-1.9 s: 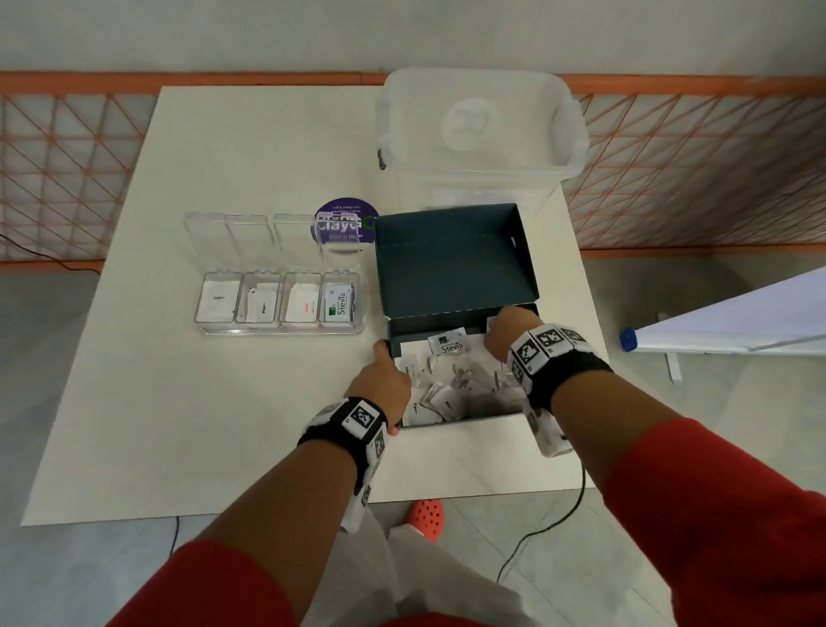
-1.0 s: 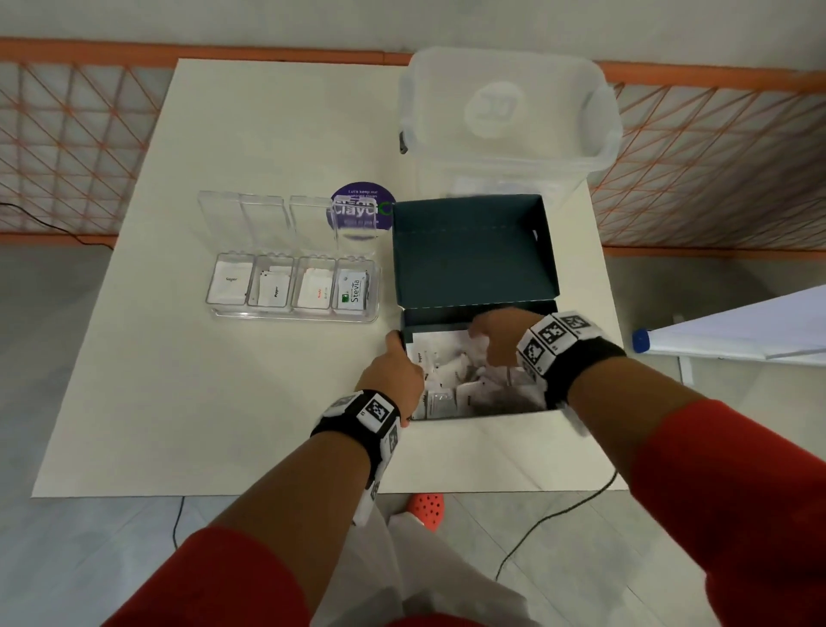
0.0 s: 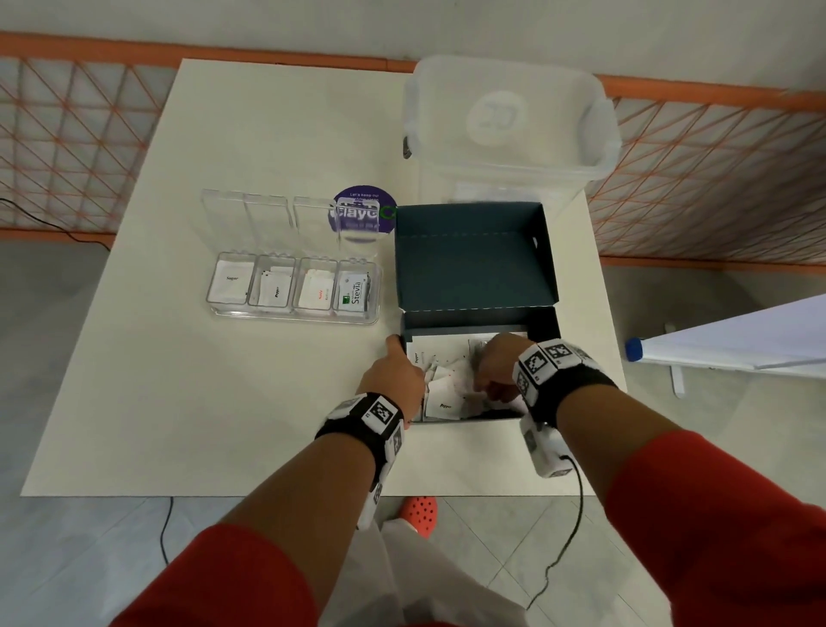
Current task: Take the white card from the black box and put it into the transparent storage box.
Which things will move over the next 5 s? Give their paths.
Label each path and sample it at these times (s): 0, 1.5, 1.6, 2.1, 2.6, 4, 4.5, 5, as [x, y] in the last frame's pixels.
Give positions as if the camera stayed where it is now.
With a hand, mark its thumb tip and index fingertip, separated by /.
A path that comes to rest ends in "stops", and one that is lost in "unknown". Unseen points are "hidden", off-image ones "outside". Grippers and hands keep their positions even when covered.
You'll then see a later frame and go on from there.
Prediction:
bunch of white paper packets: [458, 385] [377, 294] [358, 290] [255, 273] [240, 265] [288, 247] [349, 243] [336, 248]
white packet with red print: hidden hidden hidden hidden hidden [209, 254] [300, 281] [303, 284]
left hand: [413, 370]/[404, 347] [384, 272]/[371, 230] [333, 246]/[340, 229] [264, 253]/[266, 215] [231, 230]/[223, 219] [217, 265]/[230, 242] [302, 270]/[315, 265] [305, 217]/[309, 211]
right hand: [482, 395]/[491, 391] [357, 277]/[350, 281] [328, 262]/[316, 274] [258, 230]/[265, 214] [241, 244]/[241, 224] [270, 243]/[281, 214] [342, 228]/[357, 207] [332, 228]/[338, 210]

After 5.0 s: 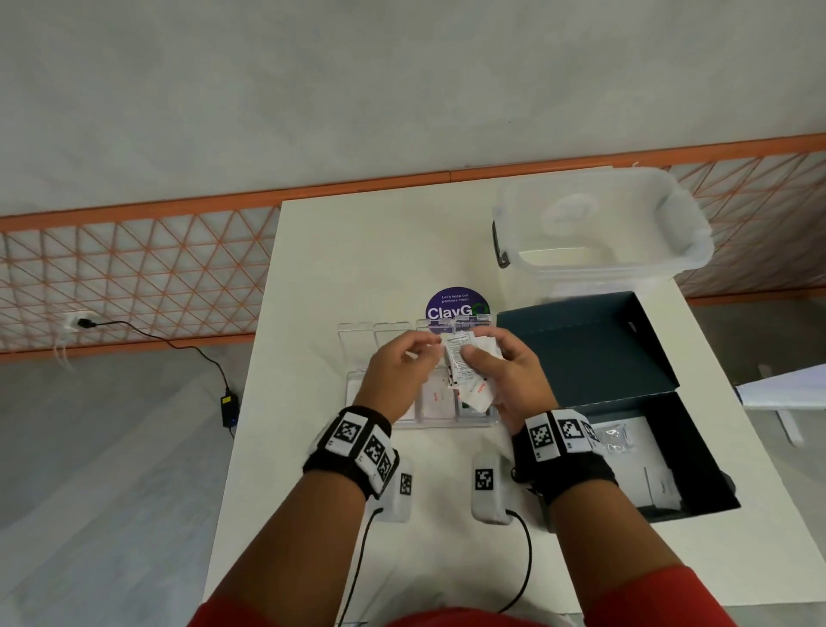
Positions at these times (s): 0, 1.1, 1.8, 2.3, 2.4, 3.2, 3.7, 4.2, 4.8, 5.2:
bunch of white paper packets: [471, 370] [505, 365] [533, 365] [538, 367] [539, 366] [517, 367] [473, 384] [442, 387] [447, 390] [434, 398]
white Stevia packet: [457, 361] [443, 369] [477, 394] [484, 394] [476, 386] hidden hidden hidden hidden hidden
white packet with black print: hidden hidden hidden hidden hidden [523, 348] [459, 358] [402, 367] [402, 400] hidden
left hand: [443, 347]/[443, 339] [434, 382]/[444, 370] [473, 392]/[473, 379] [478, 390]/[471, 405] [469, 386]/[461, 399] [475, 382]/[481, 379] [452, 353]/[452, 340] [387, 364]/[385, 344] [397, 380]/[409, 378] [414, 365]/[408, 362]
right hand: [464, 351]/[469, 336] [501, 352]/[505, 334] [530, 352]/[537, 334] [536, 353]/[541, 336] [537, 353]/[543, 336] [513, 352]/[518, 335] [455, 382]/[459, 351] [428, 383]/[430, 360] [435, 381]/[437, 359] [419, 387]/[423, 362]

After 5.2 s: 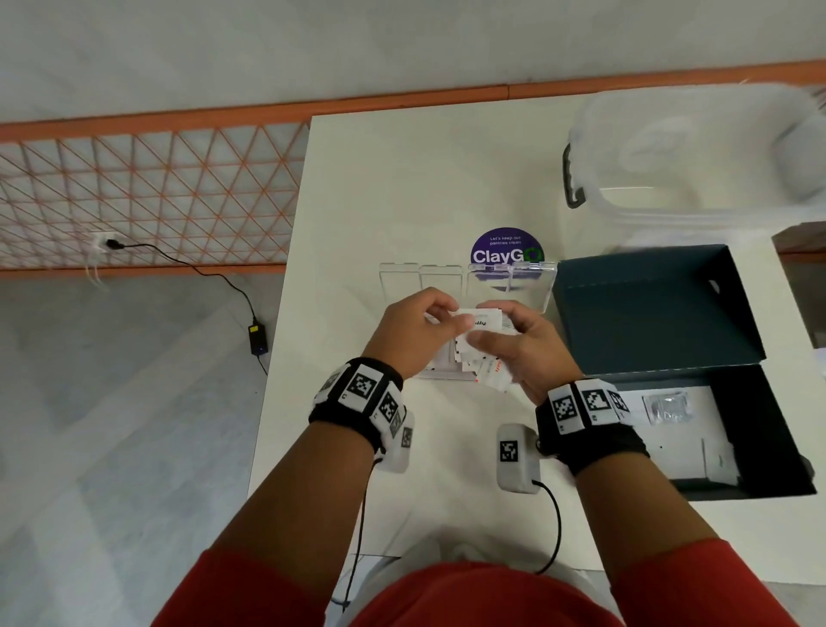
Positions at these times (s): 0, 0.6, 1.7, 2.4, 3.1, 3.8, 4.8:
bunch of white paper packets: [484, 353] [488, 357] [487, 358] [492, 367] [497, 354] [503, 361] [489, 366]
white packet with black print: [478, 322] [435, 324] hidden hidden hidden hidden hidden
white packet with black print: hidden [483, 333] [486, 331] [458, 333] [444, 326] [444, 345] hidden
left hand: [466, 315]/[459, 312] [425, 300]/[434, 287] [474, 318]/[469, 315] [447, 321]/[455, 306] [422, 313]/[435, 299] [423, 331]/[446, 325] [441, 317]/[451, 314]
right hand: [468, 339]/[475, 313] [471, 353]/[481, 322] [470, 350]/[481, 319] [462, 362]/[471, 324] [475, 351]/[484, 318] [481, 363]/[490, 330] [466, 366]/[478, 332]

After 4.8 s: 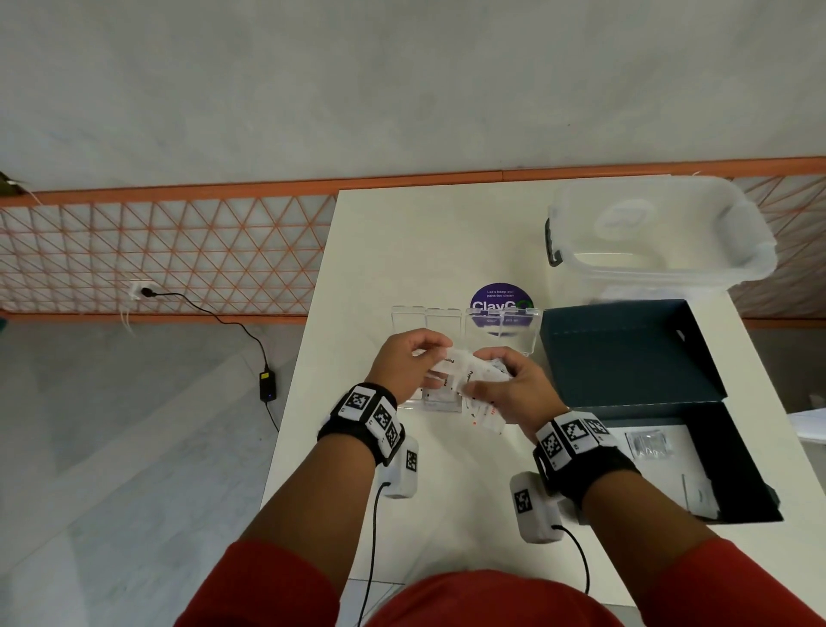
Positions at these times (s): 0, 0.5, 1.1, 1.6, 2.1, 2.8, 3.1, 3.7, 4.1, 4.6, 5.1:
bunch of white paper packets: [483, 393] [484, 400] [481, 374] [482, 383] [488, 387] [493, 387] [496, 387] [481, 386] [477, 390] [483, 395] [483, 399]
white packet with black print: [452, 366] [442, 374] [440, 387] [440, 387] [440, 387] hidden hidden hidden hidden hidden hidden
white packet with black print: hidden hidden [477, 353] [456, 353] [434, 347] [447, 373] [453, 380] hidden hidden hidden hidden
white packet with black print: hidden hidden hidden hidden [488, 365] [494, 367] [496, 366] [482, 364] [465, 357] [443, 370] [443, 380]
left hand: [442, 350]/[451, 347] [425, 363]/[435, 352] [471, 340]/[465, 340] [449, 346]/[456, 328] [423, 334]/[436, 334] [441, 360]/[447, 351] [442, 366]/[447, 367] [480, 357]/[474, 353] [451, 348]/[460, 342] [433, 351]/[442, 346] [438, 366]/[443, 359]
right hand: [463, 392]/[473, 363] [466, 404]/[474, 377] [462, 373]/[471, 347] [462, 380]/[472, 354] [470, 383]/[478, 359] [476, 384]/[484, 362] [479, 382]/[487, 360] [466, 385]/[472, 362] [458, 387]/[469, 364] [467, 395]/[477, 371] [467, 396]/[476, 374]

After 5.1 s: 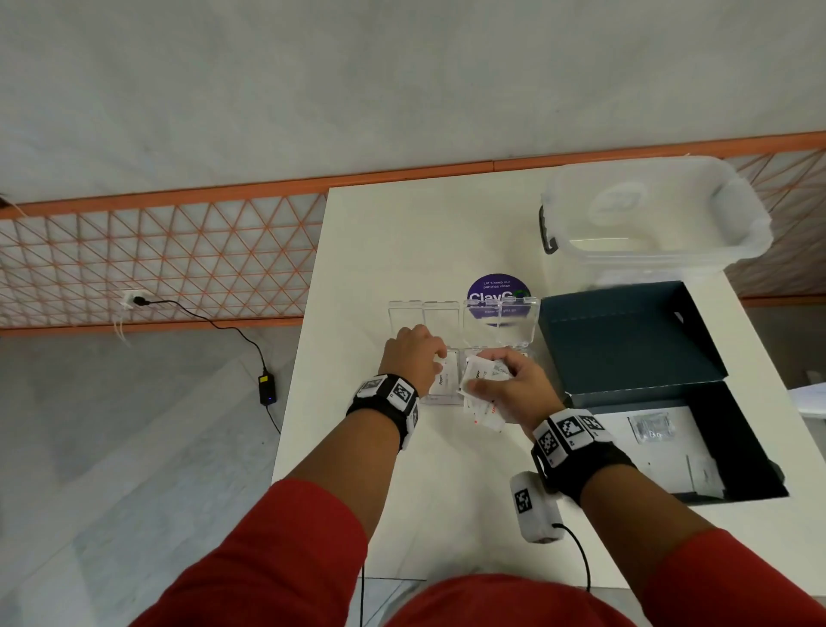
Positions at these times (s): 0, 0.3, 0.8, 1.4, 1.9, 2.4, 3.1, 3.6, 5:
bunch of white paper packets: [485, 390] [489, 388] [478, 391] [487, 391] [498, 391] [491, 384] [484, 388] [500, 400] [490, 399]
white packet with black print: hidden hidden hidden hidden hidden [471, 367] [460, 367] [444, 370] hidden
left hand: [438, 360]/[443, 352] [439, 368]/[445, 369] [451, 361]/[452, 356] [436, 347]/[437, 347] [440, 365]/[444, 360] [456, 352]/[464, 349] [450, 358]/[454, 350] [433, 354]/[443, 354] [448, 356]/[459, 341]

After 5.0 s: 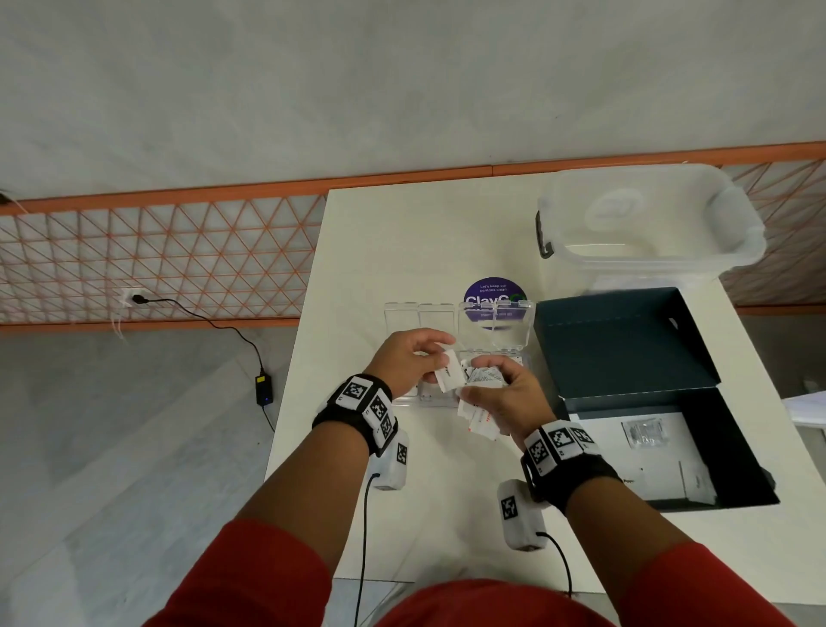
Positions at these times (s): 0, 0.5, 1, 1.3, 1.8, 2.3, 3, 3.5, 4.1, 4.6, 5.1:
bunch of white paper packets: [483, 401] [464, 395] [488, 389] [490, 387] [490, 385] [484, 394] [517, 390] [532, 392] [522, 388] [509, 401] [485, 417]
white packet with red print: hidden hidden hidden hidden hidden [465, 370] [445, 366] [476, 375] [477, 385] hidden hidden
white packet with black print: hidden hidden hidden hidden hidden hidden hidden hidden [509, 365] [483, 363] [480, 371]
left hand: [442, 357]/[453, 343] [450, 355]/[451, 343] [428, 355]/[434, 349] [437, 371]/[434, 357] [415, 336]/[418, 336] [457, 365]/[463, 343] [443, 352]/[454, 352] [471, 364]/[476, 350] [494, 349]/[492, 350] [472, 360]/[479, 346] [468, 369]/[487, 371]
right hand: [459, 397]/[469, 370] [447, 375]/[455, 361] [473, 376]/[480, 362] [477, 374]/[483, 360] [484, 362]/[482, 359] [473, 380]/[477, 359] [506, 378]/[513, 359] [522, 380]/[528, 363] [514, 370]/[518, 360] [497, 377]/[501, 362] [468, 383]/[466, 386]

